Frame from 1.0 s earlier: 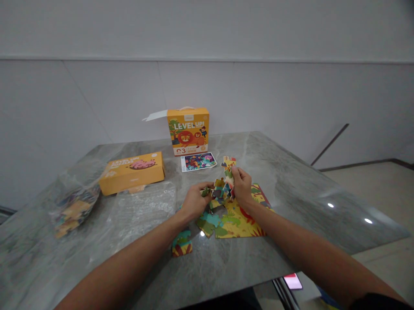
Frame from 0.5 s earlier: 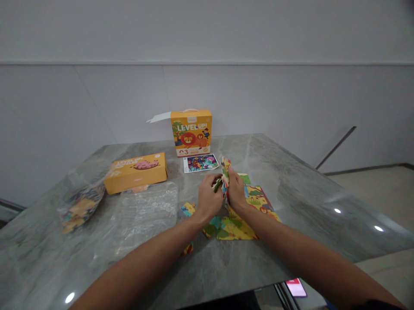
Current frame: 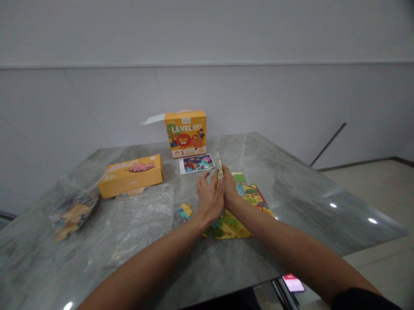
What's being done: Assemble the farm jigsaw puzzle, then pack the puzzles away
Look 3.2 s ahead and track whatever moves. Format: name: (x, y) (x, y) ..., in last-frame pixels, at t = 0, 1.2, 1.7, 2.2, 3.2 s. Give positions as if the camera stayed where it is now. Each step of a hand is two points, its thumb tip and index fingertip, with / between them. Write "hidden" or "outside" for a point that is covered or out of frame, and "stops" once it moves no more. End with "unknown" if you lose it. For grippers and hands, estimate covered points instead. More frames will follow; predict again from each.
bunch of colorful puzzle pieces: (220, 170) (201, 190) hidden hidden (155, 203)
clear plastic bag: (142, 219) (167, 198) (170, 186) (164, 200) (154, 194)
left hand: (219, 181)/(219, 171) (173, 192)/(179, 198) (186, 205)/(192, 213) (170, 187)/(178, 194) (142, 173)/(149, 178)
right hand: (223, 165)/(216, 175) (198, 182)/(214, 195) unknown

